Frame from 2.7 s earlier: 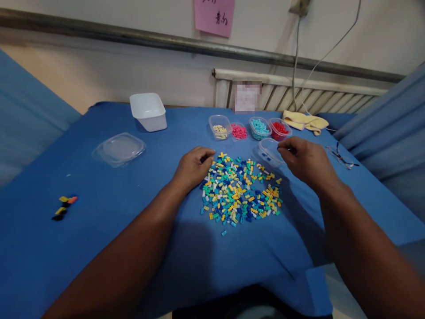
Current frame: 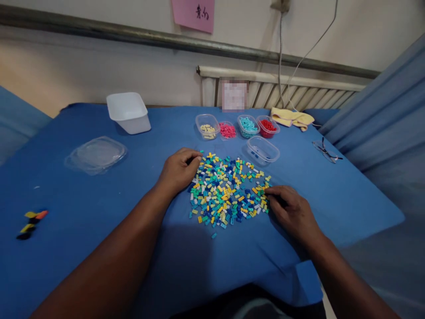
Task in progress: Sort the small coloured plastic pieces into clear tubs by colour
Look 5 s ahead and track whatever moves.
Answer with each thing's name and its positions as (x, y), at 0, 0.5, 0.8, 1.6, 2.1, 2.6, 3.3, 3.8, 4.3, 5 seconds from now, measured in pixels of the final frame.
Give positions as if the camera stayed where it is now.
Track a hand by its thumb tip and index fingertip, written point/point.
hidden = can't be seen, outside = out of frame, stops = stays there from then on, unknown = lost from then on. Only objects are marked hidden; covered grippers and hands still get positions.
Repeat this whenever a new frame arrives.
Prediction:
small dark blue plastic piece: hidden hidden hidden hidden hidden hidden (251, 193) (274, 152) hidden hidden
right hand: (270, 198)/(264, 193) (256, 194)/(249, 193) (252, 194)/(244, 198) (250, 191)/(248, 196) (261, 172)/(256, 171) (261, 187)/(255, 186) (261, 198)/(249, 195) (277, 159)/(273, 155) (249, 200)/(244, 202) (246, 202)/(241, 203)

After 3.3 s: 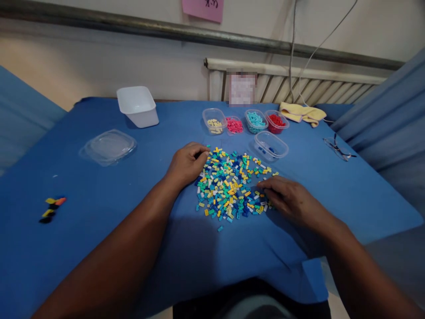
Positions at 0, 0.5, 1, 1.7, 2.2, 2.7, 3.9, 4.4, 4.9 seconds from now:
small dark blue plastic piece: (257, 188) (282, 146) hidden hidden hidden hidden hidden hidden hidden
small dark blue plastic piece: hidden hidden hidden hidden hidden hidden (252, 189) (253, 190) (279, 153)
right hand: (267, 193)/(255, 190) (286, 153)/(281, 150) (254, 195)/(249, 197) (252, 196)/(246, 197) (263, 185)/(257, 184) (258, 179)/(252, 176) (274, 191)/(270, 189) (259, 195)/(255, 197) (283, 157)/(277, 153)

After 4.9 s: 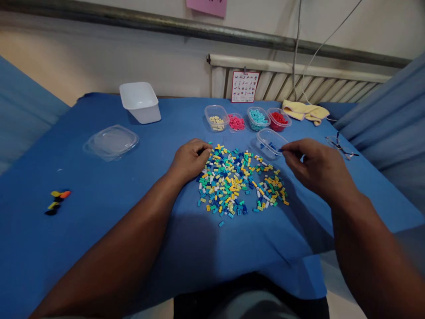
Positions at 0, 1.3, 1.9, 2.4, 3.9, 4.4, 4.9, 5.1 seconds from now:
left hand: (209, 150)/(213, 152) (209, 150)/(213, 152) (209, 151)/(213, 152) (209, 151)/(213, 153) (210, 152)/(213, 154) (226, 178)/(233, 181) (212, 176)/(226, 173) (213, 174)/(223, 173)
right hand: (284, 154)/(279, 150) (257, 189)/(251, 188) (256, 187)/(253, 189) (256, 188)/(254, 190) (332, 128)/(315, 132) (314, 135)/(305, 142) (309, 138)/(300, 145) (308, 138)/(300, 145)

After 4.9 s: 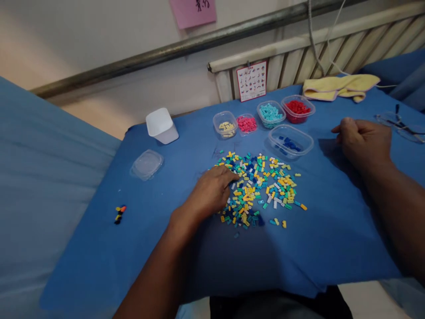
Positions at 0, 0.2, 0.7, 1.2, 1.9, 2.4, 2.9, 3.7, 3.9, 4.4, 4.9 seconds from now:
left hand: (227, 185)/(240, 180) (227, 183)/(238, 179) (220, 187)/(230, 177) (222, 189)/(230, 185) (233, 187)/(238, 186) (234, 189)/(240, 190) (251, 170)/(250, 173) (254, 179)/(253, 180) (255, 179)/(255, 181) (258, 223)/(256, 228) (266, 231)/(265, 237)
right hand: (344, 124)/(332, 135) (343, 125)/(331, 135) (341, 126)/(330, 135) (338, 126)/(327, 134) (334, 126)/(325, 135) (333, 126)/(324, 135) stops

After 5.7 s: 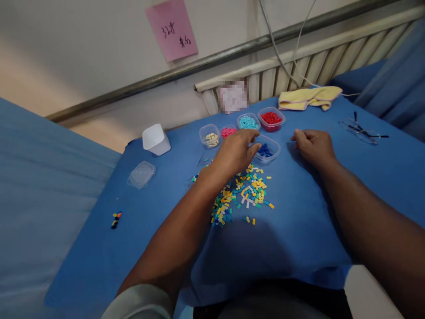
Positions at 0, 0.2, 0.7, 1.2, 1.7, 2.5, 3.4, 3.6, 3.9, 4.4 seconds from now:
left hand: (257, 145)/(258, 140) (235, 173)/(237, 176) (226, 215)/(224, 222) (225, 183)/(227, 185) (228, 171)/(234, 172) (218, 174)/(227, 173) (220, 174)/(227, 172) (222, 173)/(227, 173) (223, 175)/(231, 176) (221, 176)/(226, 176)

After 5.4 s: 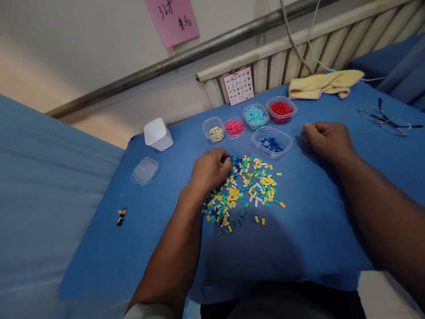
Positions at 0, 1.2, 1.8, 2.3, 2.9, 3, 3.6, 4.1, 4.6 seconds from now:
small dark blue plastic piece: (234, 159) (234, 159) (234, 158) (264, 130) hidden hidden hidden hidden hidden
left hand: (228, 161)/(229, 160) (225, 159)/(229, 154) (230, 158)/(236, 157) (258, 137)/(264, 135) (235, 159)/(241, 159) (234, 160)/(242, 159) (228, 165)/(235, 161) (238, 170)/(243, 159) (234, 168)/(239, 164)

